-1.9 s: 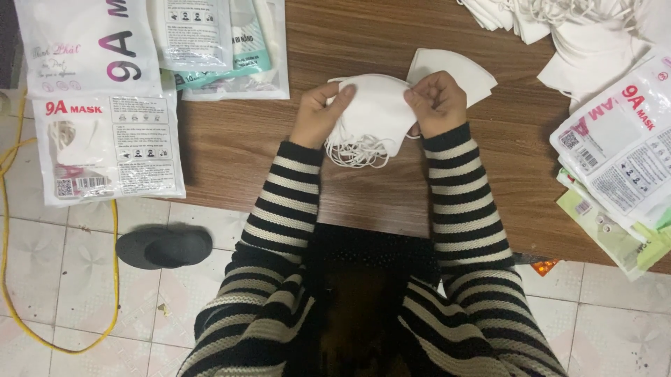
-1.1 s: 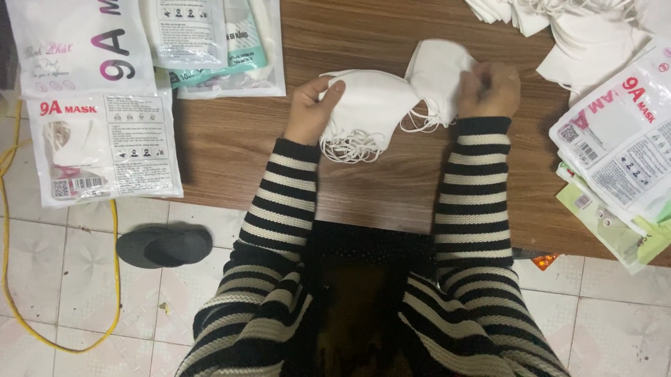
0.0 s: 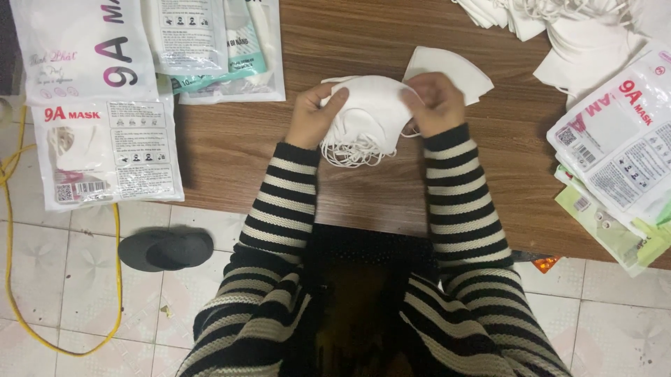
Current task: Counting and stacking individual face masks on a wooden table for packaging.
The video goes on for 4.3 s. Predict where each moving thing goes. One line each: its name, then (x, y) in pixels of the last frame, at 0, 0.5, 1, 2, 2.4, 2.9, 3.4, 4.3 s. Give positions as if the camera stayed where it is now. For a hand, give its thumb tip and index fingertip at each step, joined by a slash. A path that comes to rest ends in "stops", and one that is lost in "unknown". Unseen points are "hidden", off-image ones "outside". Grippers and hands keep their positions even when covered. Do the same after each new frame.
white folded face mask: (451, 69) (451, 69) (463, 62) (368, 105) hidden hidden hidden hidden
white folded face mask: hidden hidden hidden (439, 81) (444, 77) (381, 108) (374, 109) hidden
white folded face mask: hidden hidden hidden hidden hidden (435, 61) (435, 61) (437, 74)
left hand: (347, 89)/(353, 89) (340, 88)/(346, 87) (339, 95)/(352, 90) (338, 85)/(347, 75) (338, 85)/(345, 80) (336, 84)/(341, 72) (344, 88)/(354, 77) (320, 76)/(328, 72)
right hand: (402, 89)/(412, 83) (457, 84)/(480, 62) (490, 65)/(494, 73) (460, 75)/(479, 61) (476, 68)/(480, 72) (416, 91)/(422, 87) (404, 85)/(410, 85) (459, 79)/(465, 75)

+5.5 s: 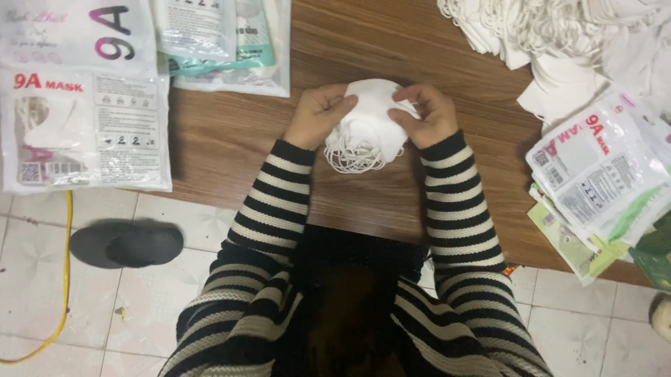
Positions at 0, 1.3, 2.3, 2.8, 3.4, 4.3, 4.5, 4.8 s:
stack of white face masks: (364, 128) (372, 124) (375, 123) (373, 123) (361, 133) (376, 123) stops
small bunch of white face masks: hidden (657, 88) (503, 124) (500, 118) stops
white folded face mask: hidden hidden hidden (472, 104) (381, 121) hidden hidden hidden
right hand: (390, 107)/(399, 93) (619, 49)/(624, 52) (481, 104)/(503, 81) (496, 100)/(503, 94) (398, 104)/(413, 102) (470, 109)/(492, 95) (466, 111)/(490, 95) (464, 112)/(490, 96)

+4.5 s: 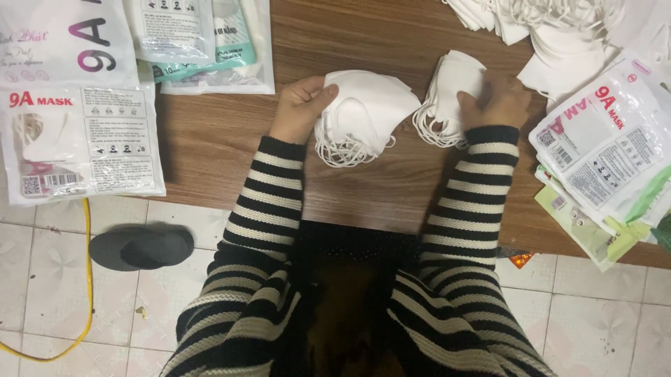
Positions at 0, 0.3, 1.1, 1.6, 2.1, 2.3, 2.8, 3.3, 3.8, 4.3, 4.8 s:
white folded face mask: hidden (459, 85) (457, 85) (473, 76) (369, 114) (367, 114) hidden hidden hidden hidden hidden
white folded face mask: hidden hidden hidden hidden hidden hidden (458, 87) (459, 91) (460, 89) (369, 120) (365, 117)
left hand: (337, 88)/(342, 80) (337, 88)/(343, 82) (339, 82)/(343, 80) (340, 84)/(343, 82) (342, 84)/(347, 80) (345, 86)/(349, 82) (341, 91)/(346, 84) (344, 89)/(346, 84) (344, 88)/(348, 84) (345, 89)/(349, 83) (350, 94)/(352, 85)
right hand: (462, 94)/(486, 75) (460, 96)/(487, 76) (486, 74)/(494, 75) (507, 68)/(516, 72) (389, 87)/(403, 82) (386, 86)/(399, 79) (477, 82)/(492, 69) (473, 88)/(491, 77) (490, 73)/(503, 72) (383, 89)/(393, 85) (388, 83)/(394, 82)

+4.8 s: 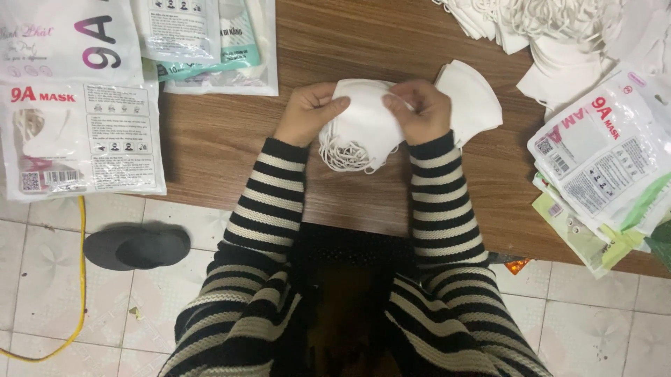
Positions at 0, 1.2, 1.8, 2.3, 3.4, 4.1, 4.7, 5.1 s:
stack of white face masks: (362, 126) (366, 122) (366, 121) (360, 127) (373, 125) (376, 126) (374, 126) (364, 130)
white folded face mask: hidden (454, 99) (447, 107) (372, 123) hidden hidden hidden hidden
white folded face mask: hidden hidden hidden hidden (455, 102) (458, 102) (483, 89) (382, 133)
right hand: (392, 88)/(397, 87) (475, 96)/(486, 85) (478, 80)/(482, 85) (389, 90)/(395, 87) (467, 102)/(487, 88) (466, 103)/(491, 91) (508, 88)/(522, 89) (399, 103)/(409, 94)

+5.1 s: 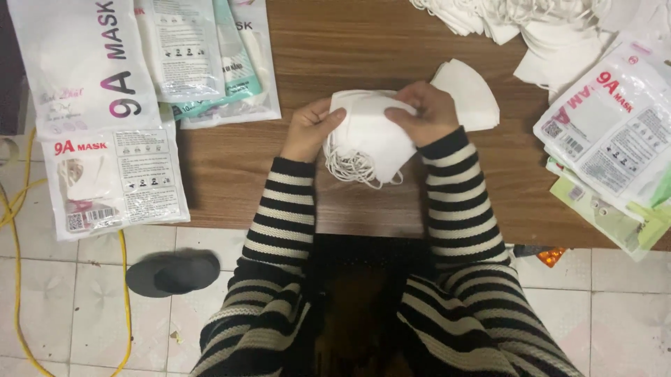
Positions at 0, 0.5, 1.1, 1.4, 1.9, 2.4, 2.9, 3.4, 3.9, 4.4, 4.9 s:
white folded face mask: hidden hidden (454, 96) (454, 95) (448, 104) (377, 131) hidden hidden hidden hidden hidden
white folded face mask: hidden hidden hidden hidden hidden hidden (444, 99) (448, 98) (454, 86) (374, 134) (367, 131)
right hand: (390, 106)/(399, 95) (387, 97)/(393, 93) (467, 96)/(487, 80) (467, 96)/(486, 79) (463, 80)/(474, 75) (390, 103)/(396, 99) (459, 80)/(466, 76) (463, 100)/(477, 85) (484, 81)/(486, 81) (386, 112)/(395, 98) (379, 107)/(388, 92)

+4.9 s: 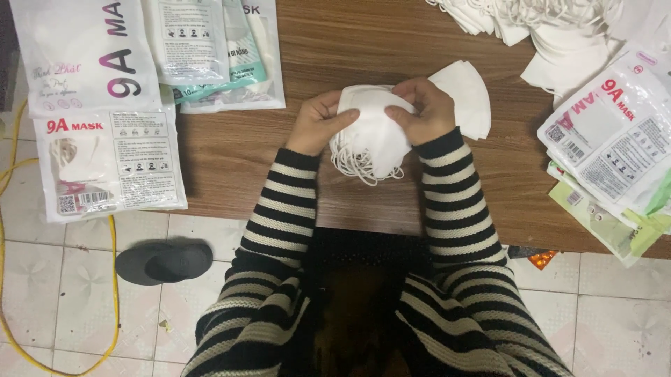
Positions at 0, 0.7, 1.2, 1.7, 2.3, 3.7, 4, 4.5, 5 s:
white folded face mask: hidden (455, 96) (458, 90) (388, 129) hidden hidden hidden hidden hidden
white folded face mask: hidden hidden hidden hidden (453, 93) (378, 127) (374, 127) (381, 123) (327, 85)
white folded face mask: hidden hidden hidden hidden hidden (453, 82) (453, 82) (455, 84) (470, 74)
left hand: (363, 113)/(362, 93) (351, 108)/(358, 104) (361, 118)/(366, 103) (358, 110)/(364, 105) (357, 109)/(361, 108) (347, 101)/(359, 106) (354, 105)/(361, 106) (352, 103)/(359, 100) (288, 75)/(299, 66)
right hand: (387, 104)/(396, 90) (464, 103)/(488, 90) (489, 89)/(497, 85) (404, 110)/(412, 106) (477, 89)/(491, 84) (394, 121)/(407, 103) (387, 122)/(399, 104) (472, 98)/(500, 85) (510, 74)/(516, 75)

